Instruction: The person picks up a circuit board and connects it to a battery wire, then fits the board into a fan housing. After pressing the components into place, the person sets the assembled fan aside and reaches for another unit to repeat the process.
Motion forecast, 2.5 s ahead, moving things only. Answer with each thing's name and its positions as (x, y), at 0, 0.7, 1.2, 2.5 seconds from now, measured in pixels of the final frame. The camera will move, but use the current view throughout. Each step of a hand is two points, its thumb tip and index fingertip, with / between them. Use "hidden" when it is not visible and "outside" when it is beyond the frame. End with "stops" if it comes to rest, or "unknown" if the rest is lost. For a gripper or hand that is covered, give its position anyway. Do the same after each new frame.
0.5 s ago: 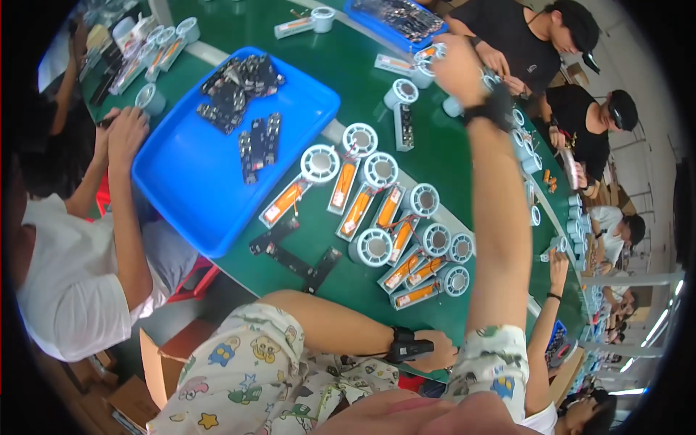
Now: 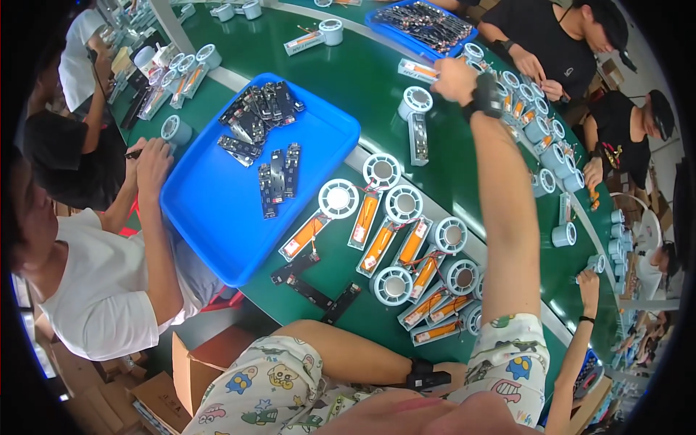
light blue fan housing with orange battery: (428, 74) (487, 120) (540, 327) (486, 325)
left hand: (451, 371)/(452, 371) (441, 391)/(450, 385) (444, 402)/(452, 397) (438, 403)/(448, 398)
right hand: (438, 90)/(440, 73) (497, 132)/(504, 118) (529, 336)/(532, 328) (512, 317)/(522, 306)

